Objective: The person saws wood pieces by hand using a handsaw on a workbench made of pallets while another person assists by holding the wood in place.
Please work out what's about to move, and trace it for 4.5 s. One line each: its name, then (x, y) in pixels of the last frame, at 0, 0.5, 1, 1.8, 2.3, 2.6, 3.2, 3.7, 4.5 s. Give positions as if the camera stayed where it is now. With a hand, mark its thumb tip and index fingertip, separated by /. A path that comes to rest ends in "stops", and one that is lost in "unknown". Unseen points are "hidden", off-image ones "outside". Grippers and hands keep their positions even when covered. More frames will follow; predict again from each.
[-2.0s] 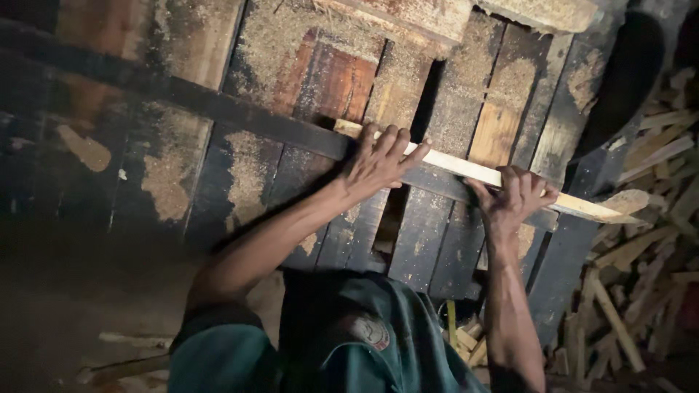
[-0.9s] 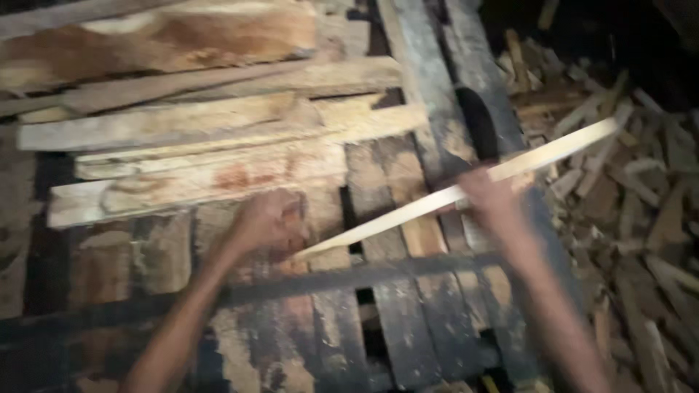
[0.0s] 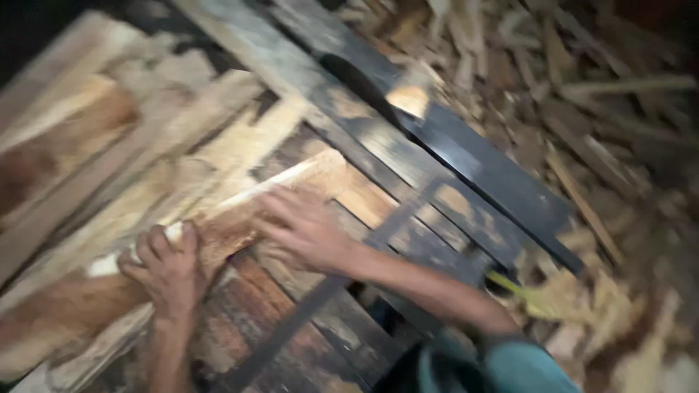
reddish-brown wood slab: (164, 262) (358, 235) (335, 205) (362, 238) (331, 249) (328, 255) (317, 267) (316, 262) (327, 196)
slatted sliding saw table: (273, 344) (308, 321) (268, 303) (265, 358) (265, 358) (265, 358) (265, 358) (265, 358) (286, 279)
left hand: (191, 239)/(185, 225) (359, 277)/(321, 245) (327, 256)/(290, 224) (346, 257)/(320, 250) (402, 215)/(395, 200) (345, 274)/(322, 262) (320, 293)/(300, 274) (323, 284)/(302, 271) (294, 288)/(257, 270)
right hand: (269, 253)/(261, 222) (356, 234)/(354, 210) (335, 212)/(333, 189) (411, 203)/(436, 170) (349, 223)/(361, 187) (343, 242)/(347, 212) (341, 250)/(338, 224) (339, 256)/(334, 230) (326, 218)/(325, 191)

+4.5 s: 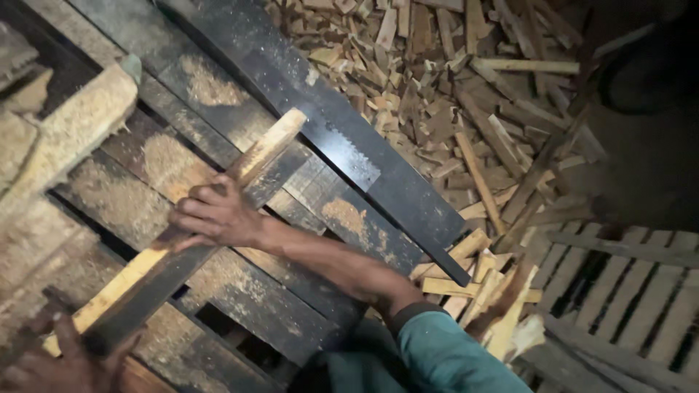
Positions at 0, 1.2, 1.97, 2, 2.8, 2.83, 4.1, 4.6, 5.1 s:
pale slat with greenish tapered tip: hidden outside outside outside (246, 271) (246, 263) (235, 224) (242, 241) (253, 213)
slatted sliding saw table: (120, 322) outside outside outside outside outside outside outside (103, 358)
left hand: (134, 334)/(63, 323) outside outside/(49, 367) outside/(60, 370) (253, 316)/(200, 298) (252, 312)/(201, 291) (357, 346)/(354, 337) (276, 274)/(233, 257) (262, 255)/(227, 227)
right hand: (181, 252)/(182, 214) (482, 330)/(498, 324) outside/(87, 367) outside/(90, 369) (249, 285)/(237, 257) (251, 283)/(240, 252) (219, 236)/(216, 210) (224, 257)/(221, 236) (232, 245)/(244, 214)

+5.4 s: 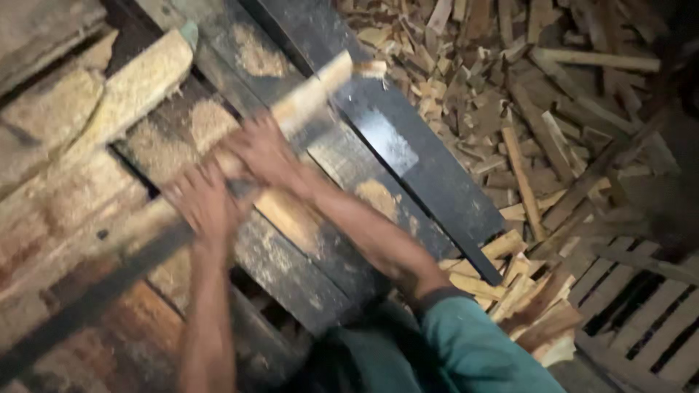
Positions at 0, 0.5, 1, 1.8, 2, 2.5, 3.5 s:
pale slat with greenish tapered tip: (224, 164) (281, 204) (220, 257) (286, 212) (290, 212) (301, 194) hidden
slatted sliding saw table: (109, 284) (131, 371) (131, 371) (131, 371) (131, 371) (146, 335) outside
left hand: (264, 195)/(209, 161) (273, 225)/(242, 208) (300, 274)/(291, 266) (304, 252)/(250, 223) (306, 253)/(254, 225) (302, 241)/(274, 205) outside
right hand: (225, 175)/(221, 143) (355, 213)/(370, 177) (224, 269)/(209, 230) (277, 234)/(266, 215) (276, 233)/(269, 214) (281, 235)/(280, 193) (287, 321)/(294, 287)

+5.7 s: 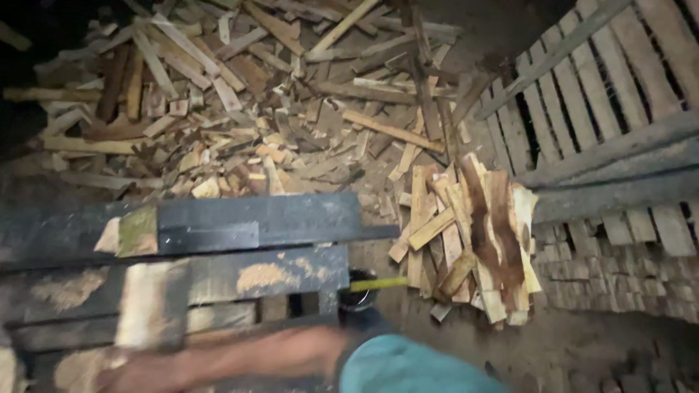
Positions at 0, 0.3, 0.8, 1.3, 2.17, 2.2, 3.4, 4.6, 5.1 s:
pale plank with reddish stain: (151, 317) (168, 329) outside (153, 349) (158, 362) (159, 360) (155, 360) hidden hidden
slatted sliding saw table: (218, 344) outside outside outside outside outside outside outside outside
left hand: (215, 327)/(195, 338) (156, 384)/outside outside (203, 385)/outside (200, 386)/outside (201, 386)/outside outside outside outside
right hand: outside (209, 325)/(224, 273) outside/(91, 374) (165, 355)/(143, 336) (170, 355)/(155, 333) (170, 354)/(155, 332) (173, 355)/(159, 349) outside outside

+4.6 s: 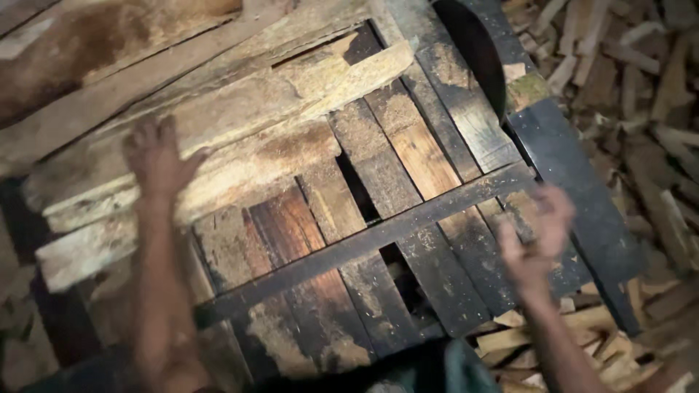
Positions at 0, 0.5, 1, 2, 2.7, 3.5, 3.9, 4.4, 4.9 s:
grey-tan wood slat: (180, 131) (297, 172) (447, 193) (423, 139) (398, 139) (518, 128) (450, 185) (450, 188) (440, 188)
slatted sliding saw table: (295, 273) (295, 273) (404, 272) (353, 183) (305, 221) (311, 262) stops
left hand: (210, 152)/(167, 114) (308, 173)/(294, 151) (441, 245)/(427, 193) (419, 173)/(408, 126) (398, 183)/(381, 131) (541, 186)/(527, 171) (440, 225)/(417, 187) (440, 226)/(416, 189) (437, 223)/(406, 190)
right hand: (503, 221)/(527, 202) (353, 218)/(358, 195) (460, 194)/(469, 177) (451, 139)/(457, 117) (417, 142)/(424, 120) (553, 190)/(564, 161) (434, 200)/(443, 176) (433, 203)/(444, 180) (428, 202)/(439, 181)

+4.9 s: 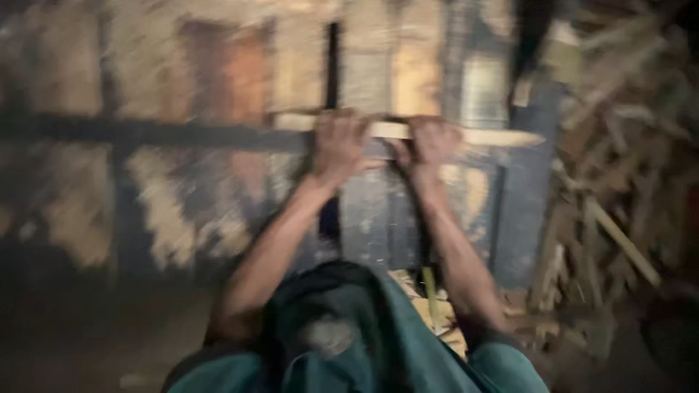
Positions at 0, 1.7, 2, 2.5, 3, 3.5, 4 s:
yellowish rough-edged slat: outside outside outside (287, 72) (387, 120) (396, 53) (395, 111)
slatted sliding saw table: (224, 136) (240, 155) (240, 155) (240, 155) (246, 128) (236, 54) (242, 132)
long dark side board: (530, 142) (545, 181) (566, 173) (544, 149) stops
right hand: (385, 139)/(408, 122) (517, 309)/(534, 326) (530, 306)/(520, 327) (408, 191)/(436, 173) (404, 138)/(428, 112) (422, 65)/(446, 34) (424, 133)/(444, 111)

